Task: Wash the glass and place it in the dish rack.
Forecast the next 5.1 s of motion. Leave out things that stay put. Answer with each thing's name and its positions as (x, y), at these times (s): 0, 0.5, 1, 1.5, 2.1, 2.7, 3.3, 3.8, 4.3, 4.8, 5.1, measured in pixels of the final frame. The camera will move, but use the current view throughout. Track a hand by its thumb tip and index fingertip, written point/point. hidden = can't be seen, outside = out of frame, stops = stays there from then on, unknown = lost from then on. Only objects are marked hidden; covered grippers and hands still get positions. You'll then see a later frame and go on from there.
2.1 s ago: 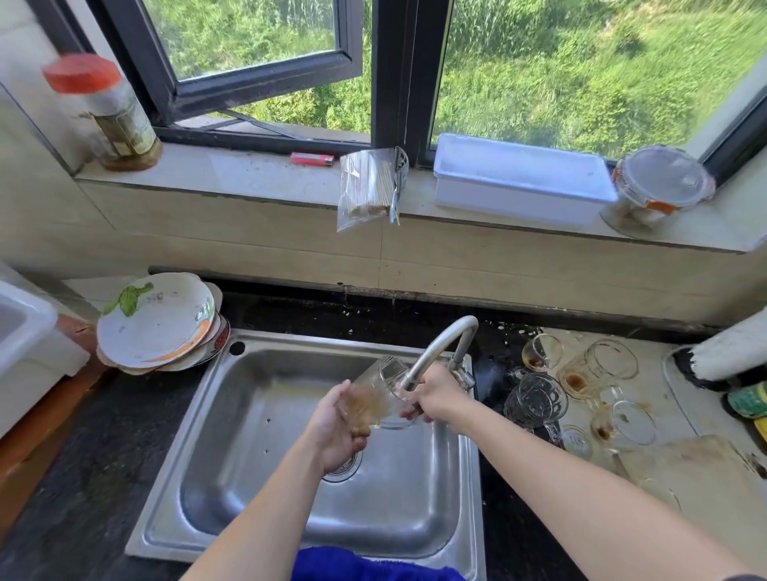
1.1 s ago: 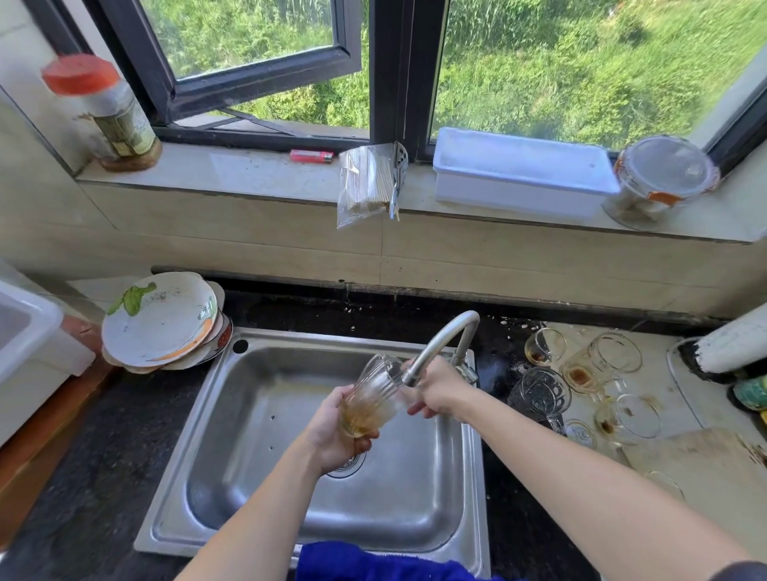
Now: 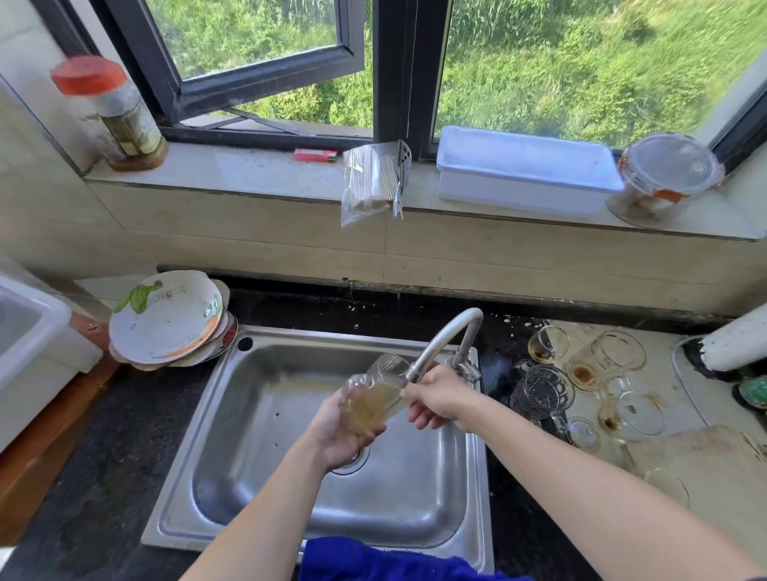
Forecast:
ribbed clear glass mug: (376, 395) (382, 406) (392, 404) (389, 405) (396, 384) (409, 393) (395, 373) (391, 374) (398, 384) (389, 382) (397, 387)
left hand: (362, 386)/(384, 401) (375, 389)/(392, 409) (387, 391)/(404, 421) (377, 379)/(395, 399) (392, 389)/(385, 360) (404, 365)/(405, 378) (403, 336)/(394, 345) (378, 345)/(383, 355) (390, 347)/(399, 370) (361, 371)/(372, 372) (369, 372)/(377, 377)
right hand: (407, 393)/(410, 405) (418, 399)/(415, 406) (416, 385)/(419, 395) (402, 388)/(414, 401) (402, 406)/(394, 406) (432, 374)/(425, 368) (401, 405)/(395, 389) (414, 414)/(389, 371) (391, 403)/(380, 386) (473, 374)/(479, 353) (463, 380)/(471, 348)

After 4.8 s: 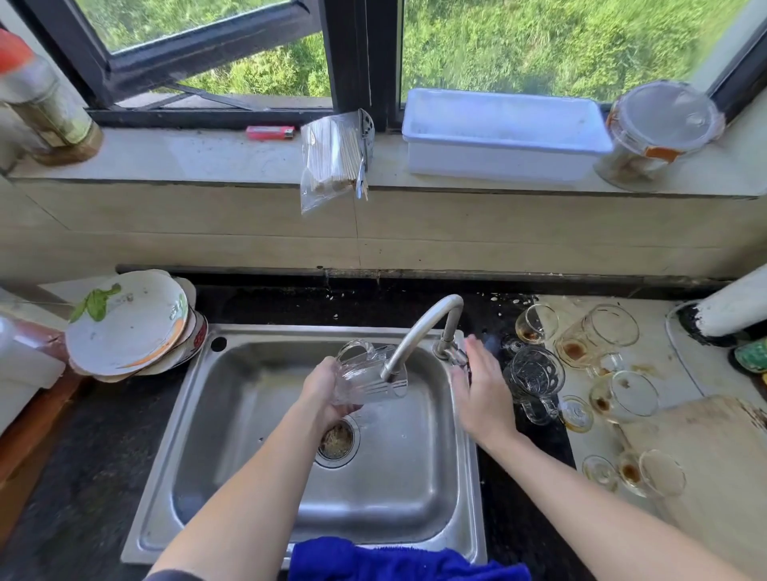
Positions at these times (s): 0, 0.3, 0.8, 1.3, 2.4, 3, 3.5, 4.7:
ribbed clear glass mug: (370, 376) (378, 380) (370, 395) (365, 386) (354, 390) (358, 387) (347, 410) (396, 402)
left hand: (339, 366)/(351, 367) (348, 367)/(357, 372) (356, 372)/(366, 377) (352, 360)/(368, 376) (340, 364)/(343, 377) (342, 364)/(367, 383) (342, 390)/(346, 414) (374, 378)/(382, 376)
right hand: (456, 364)/(463, 339) (446, 369)/(454, 334) (394, 426)/(374, 397) (358, 415)/(356, 404) (376, 428)/(368, 401) (356, 415)/(351, 413) (373, 441)/(365, 426) (406, 352)/(415, 369)

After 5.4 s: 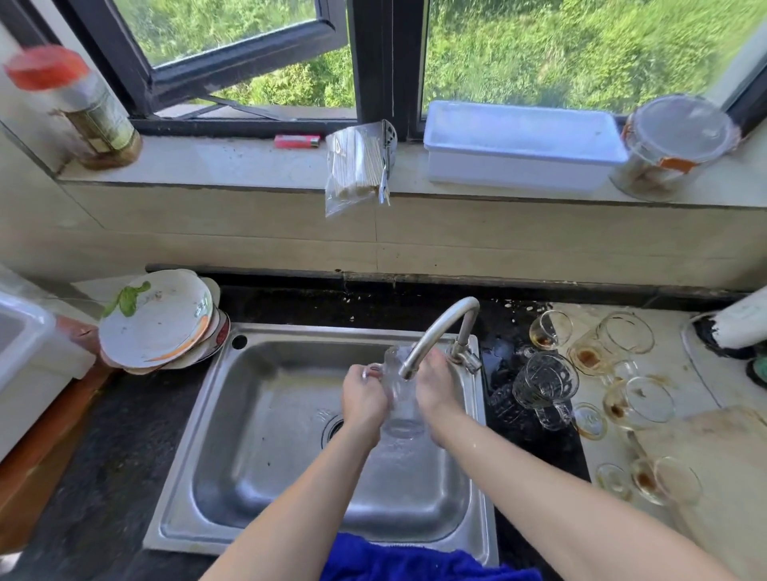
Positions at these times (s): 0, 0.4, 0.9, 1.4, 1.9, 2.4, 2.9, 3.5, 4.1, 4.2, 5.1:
ribbed clear glass mug: (404, 392) (411, 382) (423, 396) (406, 383) (409, 396) (399, 390) (394, 386) (428, 401) (419, 391) (415, 393) (450, 403)
left hand: (373, 378)/(382, 375) (381, 365)/(387, 364) (383, 353)/(388, 376) (385, 377)/(399, 397) (392, 390)/(400, 387) (392, 389)/(395, 407) (374, 388)/(370, 404) (402, 380)/(399, 395) (402, 405)/(413, 409) (392, 389)/(399, 402) (388, 412)/(395, 406)
right hand: (415, 349)/(406, 352) (421, 348)/(407, 356) (434, 344)/(420, 354) (393, 396)/(403, 352) (427, 355)/(413, 361) (413, 361)/(404, 361) (395, 359)/(404, 355) (429, 349)/(427, 354) (441, 357)/(428, 365) (435, 364)/(422, 371) (448, 420)/(473, 449)

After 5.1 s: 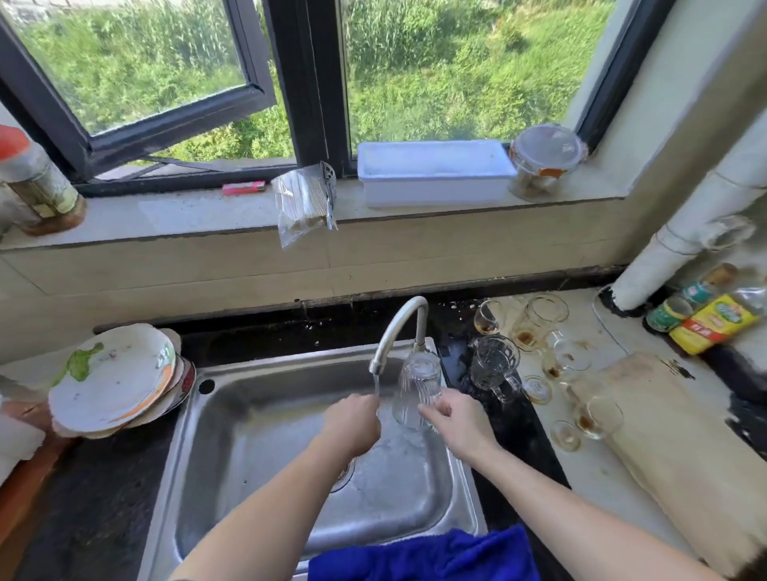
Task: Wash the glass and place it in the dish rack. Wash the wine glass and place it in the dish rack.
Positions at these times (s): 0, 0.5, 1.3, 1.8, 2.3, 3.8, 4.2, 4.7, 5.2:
ribbed clear glass mug: (418, 389) (675, 491) hidden hidden hidden hidden hidden hidden hidden
stemmed wine glass: (592, 420) (592, 420) (592, 420) (592, 420) (592, 420) (592, 420) (592, 420) (594, 423) (546, 412)
left hand: (366, 413)/(371, 408) (567, 460)/(561, 453) unknown
right hand: (420, 405)/(445, 424) (665, 514)/(707, 572) unknown

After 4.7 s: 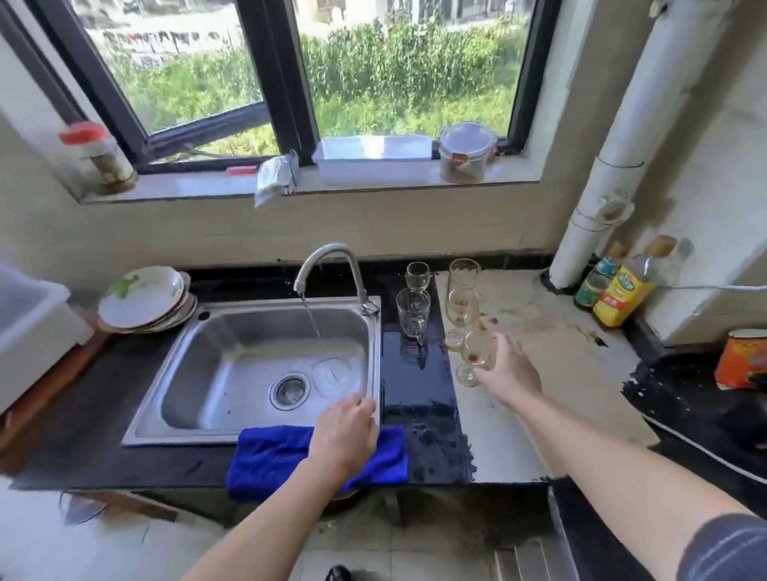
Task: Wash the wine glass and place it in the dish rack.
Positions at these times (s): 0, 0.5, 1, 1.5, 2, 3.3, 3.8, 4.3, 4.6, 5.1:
stemmed wine glass: (476, 356) (433, 340) (309, 340) (308, 337) (306, 333) (312, 330) (292, 313) (311, 325) (312, 320) (302, 328)
left hand: (373, 412)/(372, 408) (329, 362)/(334, 359) (290, 359)/(295, 358) (294, 355)/(297, 359) (291, 346)/(293, 344) (288, 342)/(289, 352) (275, 294)/(267, 297) (301, 320)/(303, 320) (296, 311)/(299, 311) (294, 316)/(290, 321)
right hand: (473, 369)/(492, 335) (414, 343)/(432, 323) (292, 331)/(315, 321) (288, 327)/(298, 309) (283, 319)/(300, 308) (291, 327)/(298, 312) (303, 300)/(297, 314) (311, 313)/(314, 309) (308, 317)/(305, 316) (305, 328)/(301, 330)

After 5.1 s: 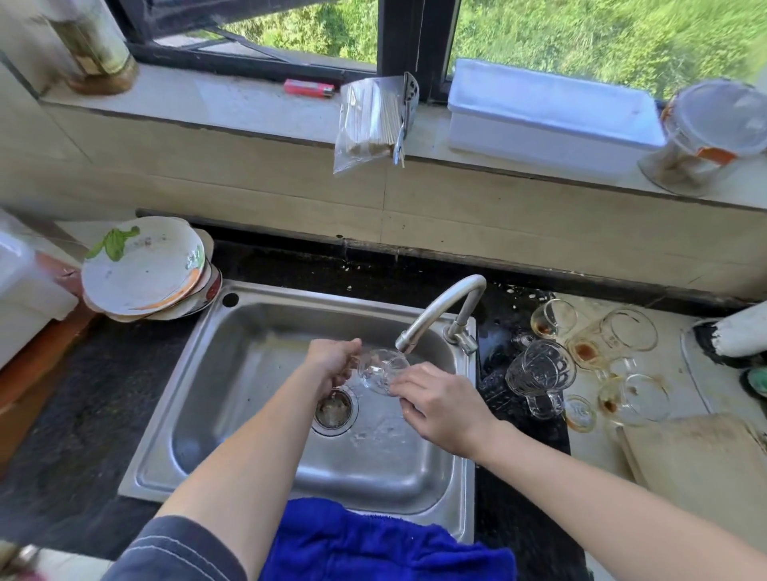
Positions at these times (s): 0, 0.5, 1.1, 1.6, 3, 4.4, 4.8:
left hand: (364, 342)/(361, 352) (364, 370)/(360, 380) (354, 369)/(353, 377) (366, 354)/(368, 362) (359, 361)/(366, 371) (332, 350)/(339, 352) (344, 370)/(342, 376)
right hand: (400, 400)/(389, 394) (386, 395)/(386, 394) (402, 400)/(393, 391) (380, 385)/(387, 386) (366, 373)/(373, 367) (398, 354)/(379, 366) (388, 362)/(392, 378)

